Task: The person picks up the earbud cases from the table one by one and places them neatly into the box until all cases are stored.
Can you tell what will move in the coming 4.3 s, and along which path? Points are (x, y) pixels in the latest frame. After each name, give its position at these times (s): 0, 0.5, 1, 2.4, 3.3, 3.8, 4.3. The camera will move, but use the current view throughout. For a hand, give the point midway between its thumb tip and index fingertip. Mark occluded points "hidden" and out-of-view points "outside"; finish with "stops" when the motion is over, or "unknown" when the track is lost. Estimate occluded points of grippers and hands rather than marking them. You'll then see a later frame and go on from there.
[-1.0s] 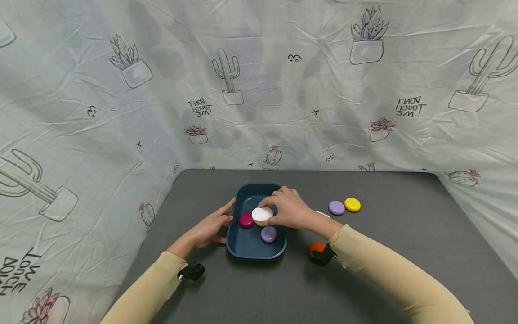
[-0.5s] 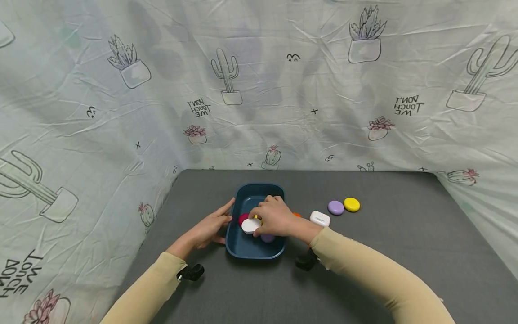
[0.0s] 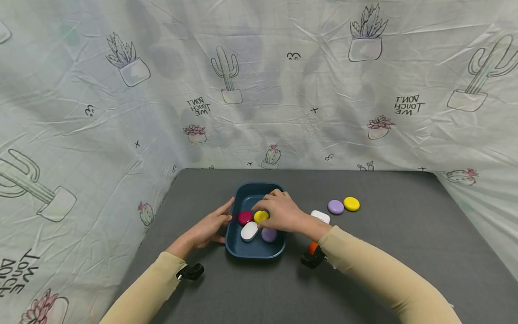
right hand: (252, 221) (270, 208) (300, 196) (352, 195) (351, 197) stops

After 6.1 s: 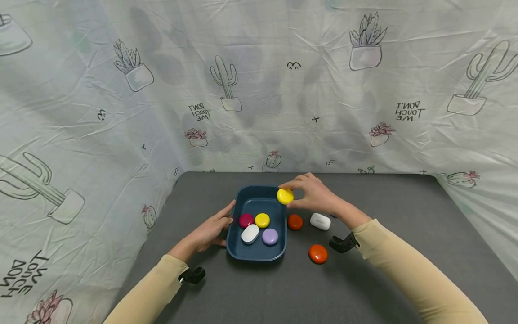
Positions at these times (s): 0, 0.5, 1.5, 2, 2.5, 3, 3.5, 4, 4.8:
yellow round earbud case: (285, 196) (272, 208) (275, 221) stops
right hand: (282, 199) (268, 211) (271, 212) (277, 205) (296, 199) (317, 202) (330, 204) (335, 207) (335, 214)

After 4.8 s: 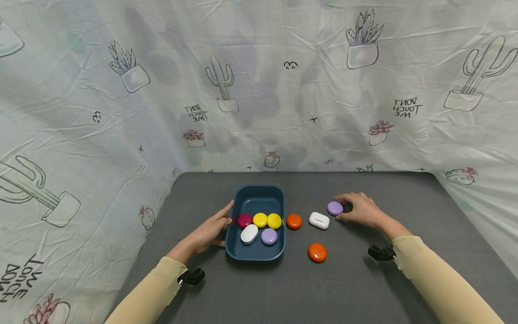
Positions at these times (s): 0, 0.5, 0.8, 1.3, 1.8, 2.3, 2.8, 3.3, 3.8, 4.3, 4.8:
purple round earbud case: (335, 208) (334, 208) (335, 208) (333, 204) (317, 192) (294, 188) (278, 192) (274, 196) (274, 201) stops
right hand: (335, 209) (333, 209) (334, 210) (332, 206) (316, 194) (292, 190) (277, 193) (271, 197) (271, 197) (276, 193) (289, 190)

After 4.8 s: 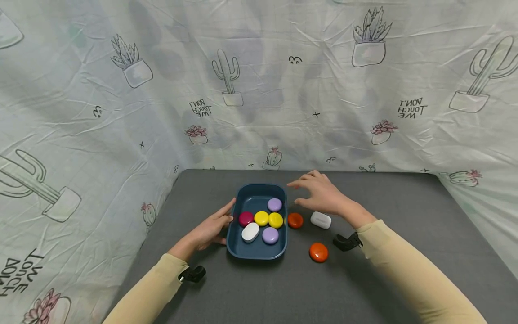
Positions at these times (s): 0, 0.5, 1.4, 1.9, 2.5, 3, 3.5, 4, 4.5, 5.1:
orange round earbud case: (318, 252) (318, 252) (318, 252) (318, 252) (318, 252) (318, 256) (318, 255) (313, 228) (290, 209) (271, 204)
right hand: (289, 196) (304, 206) (311, 240) (313, 254) (315, 262) (315, 262) (316, 262) (310, 235) (287, 215) (268, 208)

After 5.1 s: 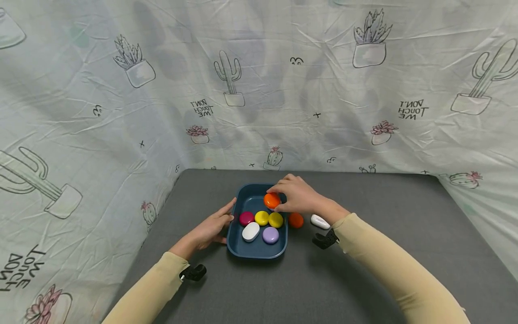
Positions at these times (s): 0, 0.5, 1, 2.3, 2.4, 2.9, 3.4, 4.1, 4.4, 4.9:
orange round earbud case: (272, 201) (266, 202) (259, 207) stops
right hand: (269, 203) (262, 205) (260, 204) (297, 197) (301, 198) (315, 206) (324, 217) (325, 224) stops

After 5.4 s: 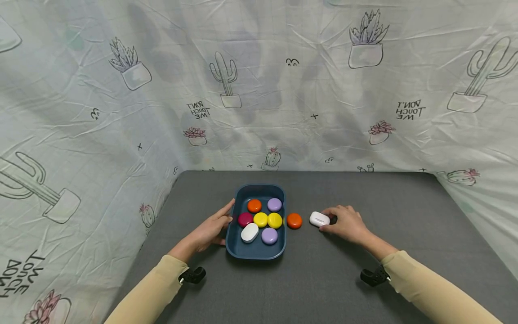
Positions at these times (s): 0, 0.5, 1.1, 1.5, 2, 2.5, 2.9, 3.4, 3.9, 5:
white rectangular earbud case: (320, 220) (319, 217) (309, 199) (290, 202) (271, 215) (264, 233) (260, 241) (255, 249) stops
right hand: (319, 223) (319, 221) (309, 204) (289, 206) (271, 218) (262, 235) (260, 235) (268, 219) (282, 206) (292, 218)

